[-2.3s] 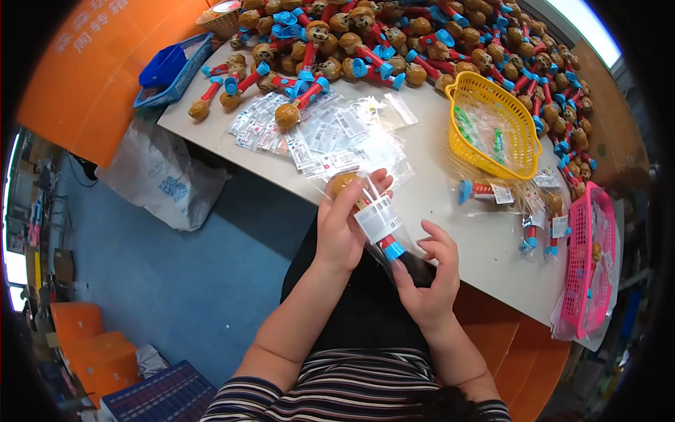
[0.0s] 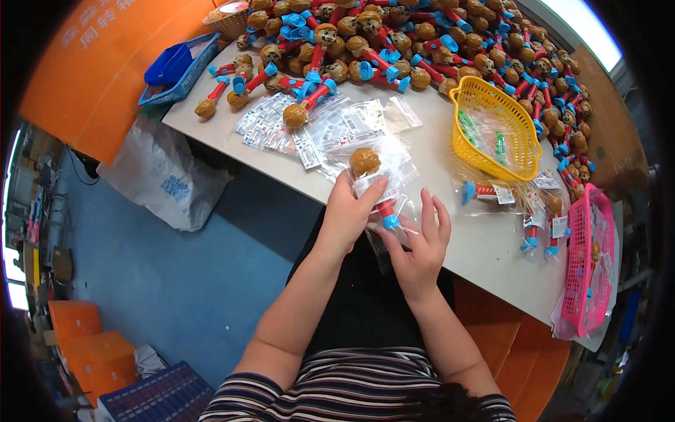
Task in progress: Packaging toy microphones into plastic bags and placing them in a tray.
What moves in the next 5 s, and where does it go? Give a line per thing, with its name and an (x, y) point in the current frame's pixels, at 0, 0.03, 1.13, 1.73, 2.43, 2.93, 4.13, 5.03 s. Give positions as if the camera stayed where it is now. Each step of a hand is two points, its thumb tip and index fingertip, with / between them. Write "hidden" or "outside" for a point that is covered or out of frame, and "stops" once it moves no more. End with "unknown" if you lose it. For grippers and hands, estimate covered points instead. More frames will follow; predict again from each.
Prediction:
thin adhesive backing strip: hidden hidden hidden (397, 252) (399, 250) (291, 170) hidden hidden
left hand: (382, 178)/(372, 168) (381, 177)/(371, 167) (403, 251)/(401, 244) (388, 263)/(384, 259) (393, 256)/(394, 253) (264, 157)/(279, 155) (364, 248)/(371, 233) (357, 236)/(357, 230)
right hand: (386, 231)/(401, 216) (385, 230)/(400, 214) (414, 236)/(410, 239) (417, 229)/(412, 235) (410, 233)/(406, 240) (411, 231)/(405, 236) (420, 241)/(412, 230) (415, 233)/(417, 228)

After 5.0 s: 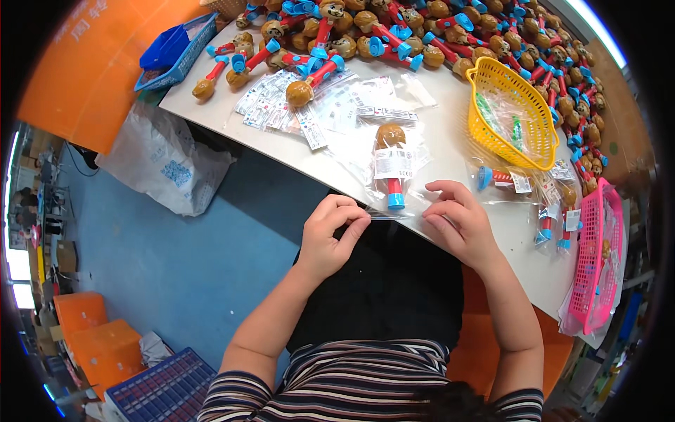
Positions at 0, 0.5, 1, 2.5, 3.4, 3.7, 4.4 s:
bagged toy microphone: (393, 165) (397, 168) (435, 193) (507, 253) stops
clear plastic bag with label: hidden hidden hidden (369, 121) (366, 139) (362, 139) (356, 142)
left hand: (366, 222)/(367, 216) (372, 213)/(369, 204) (389, 221)/(386, 209) (357, 144)/(349, 123) (395, 177)/(392, 167) (384, 178)/(385, 168) (399, 202)/(388, 170)
right hand: (429, 220)/(431, 215) (426, 213)/(426, 213) (471, 227)/(473, 224) (407, 104)/(418, 108) (412, 152)/(400, 170) (404, 173)/(400, 179) (398, 166)/(395, 174)

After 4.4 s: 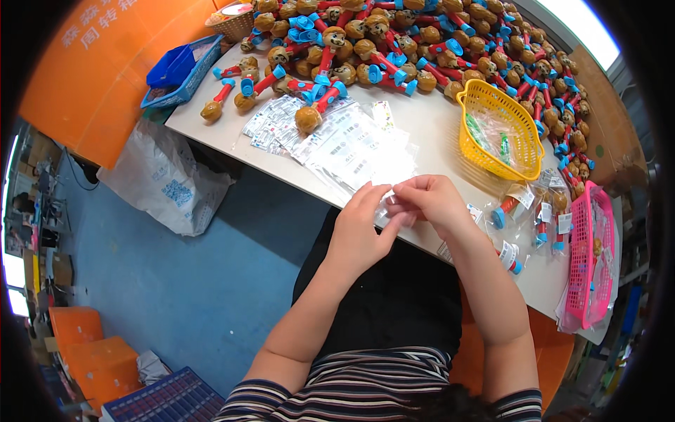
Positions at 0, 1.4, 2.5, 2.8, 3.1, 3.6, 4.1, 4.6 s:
toy microphone with brown head and red handle: (320, 107) (351, 96) (424, 216) (427, 201) (429, 210) (408, 199) (393, 178) (379, 170)
clear plastic bag with label: (359, 164) (344, 162) (348, 162) (360, 144) (371, 145) (369, 155) (384, 157) (375, 161)
left hand: (400, 217)/(389, 188) (371, 207)/(370, 205) (386, 182)/(383, 178) (413, 195)/(414, 189) (418, 194)/(419, 188) (397, 197)/(396, 192) (405, 204)/(406, 197) (395, 214)/(398, 208)
right hand: (398, 185)/(394, 192) (374, 108)/(378, 99) (428, 230)/(434, 207) (431, 222)/(434, 201) (422, 222)/(429, 201) (415, 232)/(426, 213) (412, 225)/(421, 214) (407, 207)/(410, 190)

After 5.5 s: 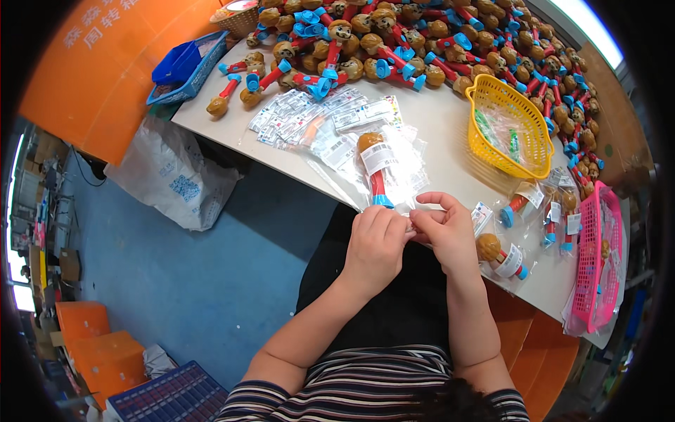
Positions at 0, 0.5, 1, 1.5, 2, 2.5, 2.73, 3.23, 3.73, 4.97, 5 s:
toy microphone with brown head and red handle: (377, 170) (369, 162) (374, 140) (372, 140) (367, 162) (379, 167) (382, 171) (379, 178) (380, 180) (387, 192) (387, 193)
clear plastic bag with label: (377, 161) (374, 154) (374, 136) (373, 133) (372, 158) (381, 159) (384, 164) (382, 170) (383, 170) (391, 181) (392, 182)
thin adhesive backing strip: (409, 226) (347, 210) (509, 106) hidden hidden hidden hidden hidden hidden hidden hidden
left hand: (407, 231)/(405, 226) (328, 206)/(326, 210) (510, 109)/(505, 110) (486, 117)/(482, 99) (341, 225)/(350, 193) (372, 222)/(371, 211) (370, 222)/(373, 218) (355, 221)/(354, 219) (357, 218)/(359, 219) (368, 227)/(356, 218) (367, 225)/(356, 217)
right hand: (414, 213)/(417, 201) (409, 204)/(417, 204) (406, 208)/(410, 209) (402, 206)/(408, 201) (421, 220)/(417, 196) (414, 224)/(411, 212) (419, 227)/(420, 217) (416, 224)/(417, 221) (413, 217)/(417, 219) (418, 221)/(413, 214) (419, 221)/(413, 216)

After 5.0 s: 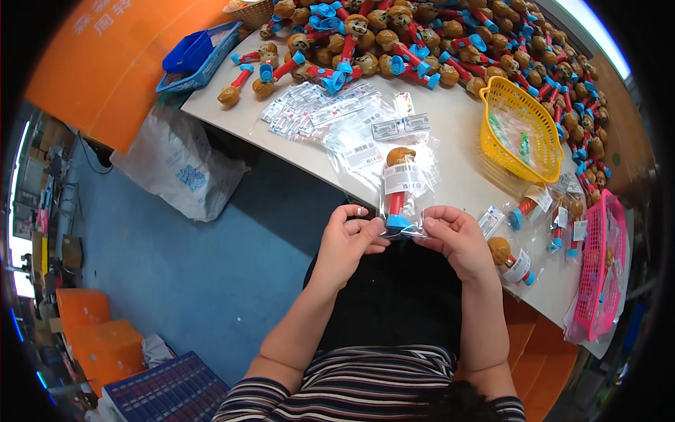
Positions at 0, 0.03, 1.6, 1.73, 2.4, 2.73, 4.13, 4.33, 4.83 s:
toy microphone with brown head and red handle: (399, 189) (399, 190) (411, 220) (409, 217) (378, 213) (380, 208) (574, 226) stops
clear plastic bag with label: (403, 178) (404, 179) (402, 208) (400, 206) (371, 208) (374, 202) (574, 217) stops
left hand: (378, 223)/(366, 214) (377, 221)/(366, 213) (349, 172)/(401, 163) (347, 175)/(399, 164) (322, 171)/(354, 167) (329, 169)/(356, 165) (389, 199)/(389, 193) (390, 203)/(390, 200) (392, 210)/(384, 188)
right hand: (428, 219)/(424, 213) (429, 220)/(424, 215) (429, 268)/(432, 237) (431, 263)/(424, 232) (423, 237)/(425, 211) (401, 244)/(395, 226) (597, 252)/(607, 254) (467, 223)/(450, 221) (401, 185)/(400, 199)

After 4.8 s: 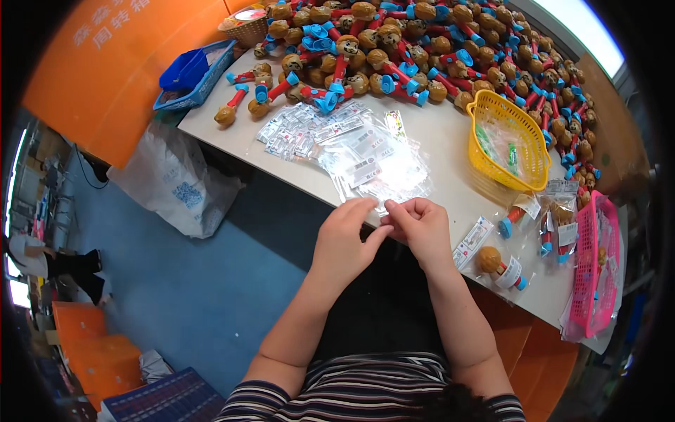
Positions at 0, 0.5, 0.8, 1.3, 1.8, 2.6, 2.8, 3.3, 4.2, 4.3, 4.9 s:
clear plastic bag with label: (361, 169) (372, 163) (364, 169) (361, 166) (365, 172) (353, 186) (354, 173) (358, 171) (368, 166) (363, 164) (370, 160)
toy microphone with brown head and red handle: (391, 70) (391, 70) (391, 70) (391, 70) (391, 70) (391, 70) (391, 70) (391, 70) (428, 220) (426, 227) (430, 221)
left hand: (384, 225)/(376, 205) (376, 216)/(372, 203) (383, 211)/(380, 197) (372, 209)/(369, 203) (381, 213)/(374, 205) (392, 212)/(383, 189) (394, 210)/(385, 185) (370, 211)/(368, 200) (386, 199)/(384, 190) (384, 197)/(382, 192) (389, 200)/(392, 193)
right hand: (392, 201)/(392, 214) (393, 195)/(398, 209) (392, 191)/(398, 207) (399, 204)/(409, 215) (402, 198)/(424, 195) (388, 192)/(397, 210) (384, 188)/(395, 208) (401, 140)/(414, 146) (451, 253)/(456, 235) (450, 255)/(456, 236) (442, 254)/(453, 239)

